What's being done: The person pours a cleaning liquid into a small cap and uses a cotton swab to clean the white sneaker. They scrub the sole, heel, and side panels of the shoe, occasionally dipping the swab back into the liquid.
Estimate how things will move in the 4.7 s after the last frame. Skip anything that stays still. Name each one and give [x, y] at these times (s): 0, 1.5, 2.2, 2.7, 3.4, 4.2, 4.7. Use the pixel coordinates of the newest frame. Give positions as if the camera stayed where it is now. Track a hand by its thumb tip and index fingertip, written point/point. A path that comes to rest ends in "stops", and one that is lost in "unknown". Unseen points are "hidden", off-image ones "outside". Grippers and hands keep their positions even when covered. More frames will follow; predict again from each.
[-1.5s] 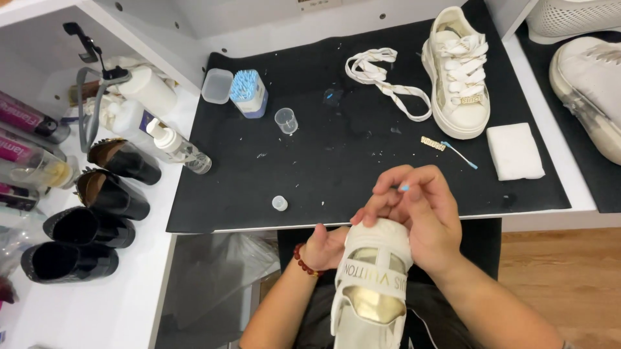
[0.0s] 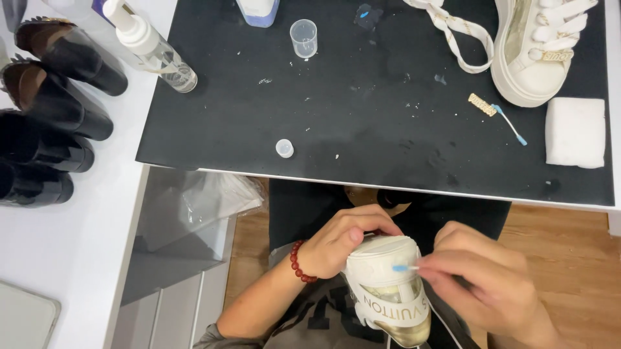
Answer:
unlaced white sneaker with gold heel: [390, 296] [387, 179] [384, 178] [386, 178] [394, 181] [397, 186] [398, 187]
blue-tipped cotton swab: [421, 269] [477, 259] [434, 267] [431, 274] [435, 284] [442, 286] [445, 288]
left hand: [356, 228]/[397, 237] [424, 240]/[346, 196] [422, 241]/[364, 201] [425, 237]/[368, 212] [436, 233]/[381, 214] [438, 238]/[388, 220] [437, 236]/[389, 220]
right hand: [419, 267]/[424, 256] [479, 258]/[474, 246] [435, 265]/[449, 254] [423, 273]/[441, 265] [438, 279]/[452, 277] [447, 276]/[459, 283] [446, 276]/[459, 286]

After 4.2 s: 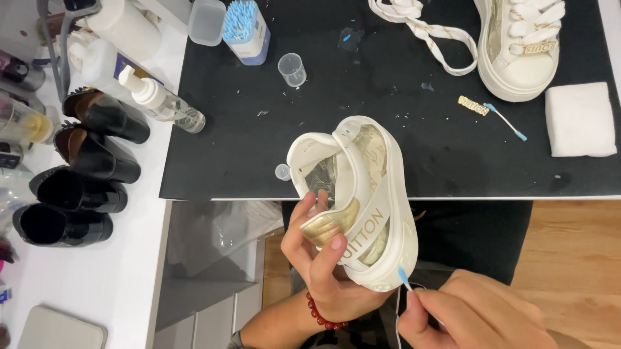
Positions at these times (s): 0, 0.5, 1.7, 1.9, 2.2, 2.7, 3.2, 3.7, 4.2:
blue-tipped cotton swab: [413, 293] [419, 294] [446, 280] [432, 275] [428, 277] [421, 285] [420, 286] [423, 297] [420, 289]
left hand: [408, 246]/[337, 234] [406, 244]/[338, 234] [406, 250]/[332, 227] [409, 254]/[333, 227] [410, 254]/[333, 232] [411, 254]/[335, 231] [412, 254]/[340, 231] [416, 257]/[342, 232] [416, 259]/[347, 231]
right hand: [419, 282]/[428, 289] [421, 282]/[431, 291] [428, 265]/[442, 257] [426, 267]/[438, 256] [425, 270]/[434, 269] [411, 283]/[420, 277] [410, 286]/[417, 279] [418, 289]/[423, 279] [419, 283]/[420, 276]

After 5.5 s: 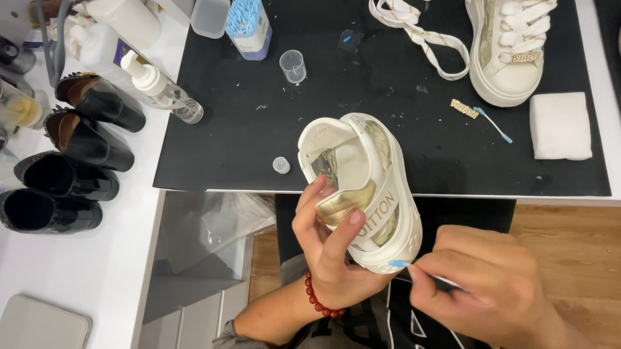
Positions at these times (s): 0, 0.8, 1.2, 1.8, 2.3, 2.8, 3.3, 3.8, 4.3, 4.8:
unlaced white sneaker with gold heel: [362, 192] [358, 196] [353, 192] [351, 195] [341, 197] [344, 199] [341, 199] [346, 201] stops
blue-tipped cotton swab: [427, 273] [425, 275] [416, 274] [429, 274] [427, 249] [409, 248] [410, 242] [414, 250] [410, 257] [410, 256]
left hand: [412, 242]/[359, 214] [410, 242]/[353, 214] [407, 242]/[338, 212] [404, 244]/[330, 211] [382, 245]/[311, 223] [385, 251]/[311, 231] [385, 250]/[314, 229] [385, 248]/[317, 232] [388, 252]/[327, 239] [391, 254]/[332, 240]
right hand: [411, 263]/[423, 266] [415, 267]/[427, 271] [406, 266]/[420, 271] [407, 258]/[418, 260] [408, 242]/[413, 233] [397, 243]/[399, 234] [400, 238]/[403, 232] [404, 242]/[410, 235] [409, 257]/[410, 243] [413, 256]/[416, 255]

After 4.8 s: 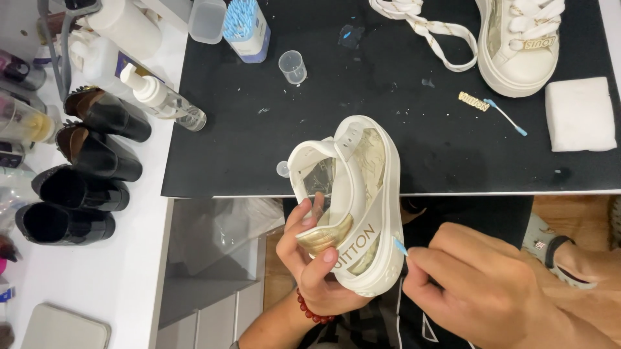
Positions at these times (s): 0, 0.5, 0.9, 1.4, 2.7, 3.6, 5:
unlaced white sneaker with gold heel: [349, 205] [350, 204] [349, 205] [353, 206] [359, 205] [367, 203] [382, 205]
blue-tipped cotton swab: [414, 261] [416, 256] [420, 268] [431, 254] [429, 257] [415, 289] [422, 295]
left hand: [395, 258]/[332, 250] [396, 256]/[336, 251] [397, 260]/[337, 253] [392, 261]/[354, 267] [389, 265]/[368, 269] [407, 268]/[395, 269] [411, 274]/[416, 257]
right hand: [418, 261]/[421, 261] [416, 260]/[423, 263] [422, 272]/[429, 275] [432, 251]/[430, 236] [428, 254]/[428, 245] [416, 289]/[413, 280] [419, 316]/[418, 296]

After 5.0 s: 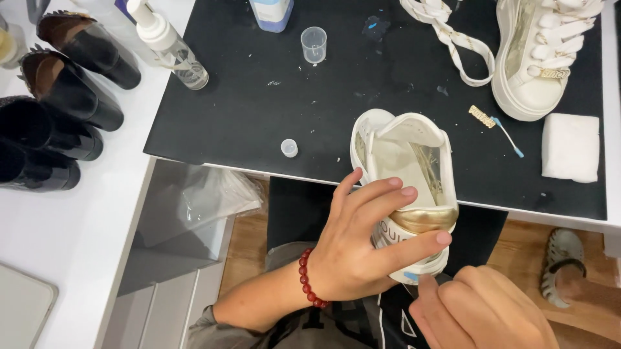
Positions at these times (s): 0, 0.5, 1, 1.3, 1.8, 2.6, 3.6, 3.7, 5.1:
unlaced white sneaker with gold heel: [408, 189] [406, 189] [397, 184] [400, 180] [400, 178] [407, 180] [414, 181] [412, 182] [402, 179]
blue-tipped cotton swab: [427, 283] [428, 285] [451, 306] [443, 287] [429, 279] [423, 279] [424, 277] [421, 277] [425, 301]
left hand: [421, 261]/[445, 243] [416, 254]/[447, 245] [412, 250]/[429, 236] [418, 247]/[431, 236] [424, 250]/[438, 234] [424, 255]/[430, 244] [420, 240]/[438, 234] [421, 243]/[436, 233] [402, 255]/[353, 191]
right hand: [420, 304]/[424, 283] [424, 306]/[428, 290] [451, 312]/[455, 296] [440, 278]/[444, 274] [422, 273]/[426, 268] [420, 289]/[427, 278] [426, 297]/[429, 294] [430, 304]/[431, 300] [429, 299]/[429, 282]

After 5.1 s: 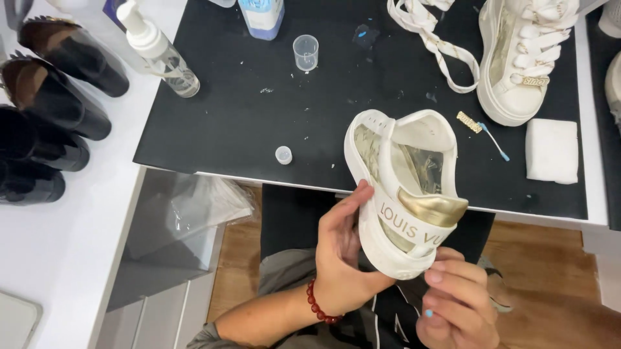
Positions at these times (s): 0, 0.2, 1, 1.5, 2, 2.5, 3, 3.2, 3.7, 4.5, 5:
unlaced white sneaker with gold heel: [407, 192] [404, 186] [427, 182] [343, 201] [323, 208] hidden hidden hidden [302, 216] [315, 236] [319, 231]
blue-tipped cotton swab: [431, 315] [421, 303] [457, 291] [491, 306] [471, 289] [456, 278] [453, 276] [457, 278] [467, 281] [446, 274] [450, 270]
left hand: [406, 267]/[358, 203] [404, 262]/[367, 192] [380, 189]/[438, 194] [361, 259]/[372, 185] [360, 268]/[366, 195] unknown
right hand: [435, 313]/[434, 295] [421, 305]/[424, 286] [453, 294]/[456, 278] [478, 295]/[498, 291] [462, 282]/[482, 275] [443, 273]/[459, 268] [448, 269]/[463, 266] [465, 258]/[482, 258] [457, 271]/[472, 266] [443, 268]/[452, 262] [440, 263]/[453, 259]

